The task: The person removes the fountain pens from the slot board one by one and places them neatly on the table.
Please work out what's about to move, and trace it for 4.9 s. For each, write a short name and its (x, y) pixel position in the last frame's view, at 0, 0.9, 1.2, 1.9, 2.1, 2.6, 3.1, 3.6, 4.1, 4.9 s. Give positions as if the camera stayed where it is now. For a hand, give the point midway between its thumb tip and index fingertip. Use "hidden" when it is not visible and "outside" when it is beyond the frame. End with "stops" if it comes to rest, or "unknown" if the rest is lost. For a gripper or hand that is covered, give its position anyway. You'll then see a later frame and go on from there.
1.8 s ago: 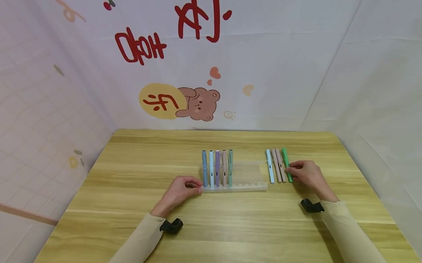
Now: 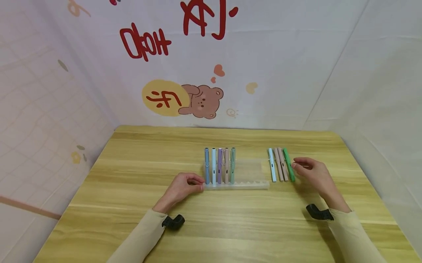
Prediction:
right hand: (295, 163) (273, 168) (265, 171) (246, 174) (243, 174) (237, 171) (234, 171) (233, 172) (235, 170) (240, 165)

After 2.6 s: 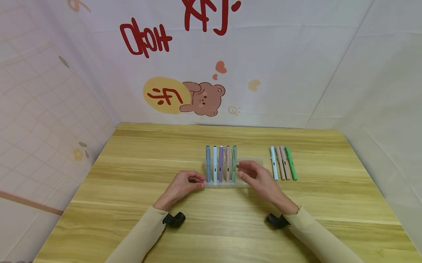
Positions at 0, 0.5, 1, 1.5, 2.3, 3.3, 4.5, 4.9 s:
sage green fountain pen: (234, 164) (234, 164) (234, 164) (236, 163) (242, 160) (261, 158) (292, 155) (297, 156)
right hand: (238, 170) (235, 169) (234, 170) (237, 168) (242, 164) (262, 162) (294, 159) (299, 158)

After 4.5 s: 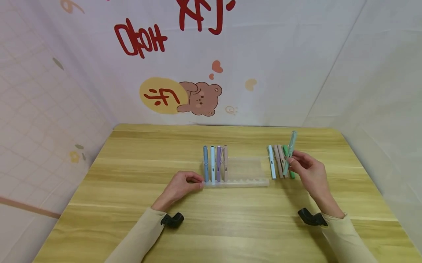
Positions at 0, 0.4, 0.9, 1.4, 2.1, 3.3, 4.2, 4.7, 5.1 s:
sage green fountain pen: (289, 153) (294, 154) (296, 155) (297, 157) (296, 159) (295, 161) stops
right hand: (291, 157) (297, 156) (301, 157) (302, 158) (299, 160) (297, 163) (297, 164) (297, 163) (301, 160)

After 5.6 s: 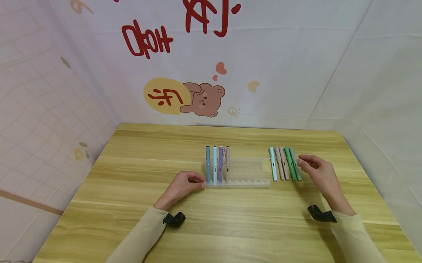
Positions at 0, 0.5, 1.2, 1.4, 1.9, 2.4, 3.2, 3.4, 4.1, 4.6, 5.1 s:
beige fountain pen: (228, 164) (228, 164) (228, 164) (228, 164) (228, 164) (228, 164) (227, 165) (228, 165) (230, 162) (233, 160) (239, 159)
right hand: (301, 160) (293, 158) (265, 165) (256, 168) (242, 173) (232, 173) (229, 171) (229, 172) (230, 167) (233, 166) (239, 164)

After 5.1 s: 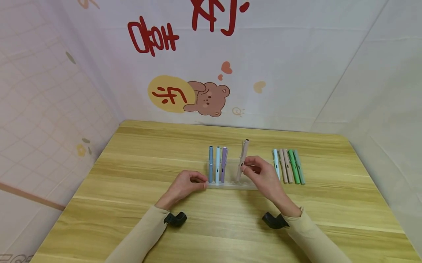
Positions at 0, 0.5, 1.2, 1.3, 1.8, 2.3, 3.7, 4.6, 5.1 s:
beige fountain pen: (243, 160) (251, 160) (263, 160) (265, 161) (275, 162) (288, 163) (311, 163) (311, 164) (308, 165)
right hand: (242, 166) (251, 166) (265, 167) (266, 167) (276, 168) (289, 168) (313, 165) (313, 166) (310, 166)

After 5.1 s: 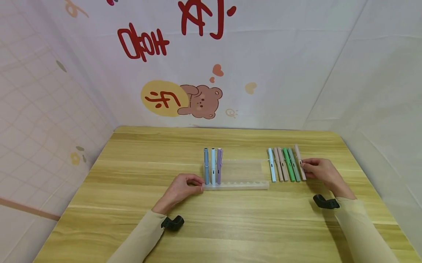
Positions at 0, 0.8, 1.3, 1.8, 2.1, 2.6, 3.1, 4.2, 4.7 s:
right hand: (304, 164) (303, 166) (303, 166) (303, 167) (306, 164) (303, 160) (292, 161) (247, 173) (231, 176)

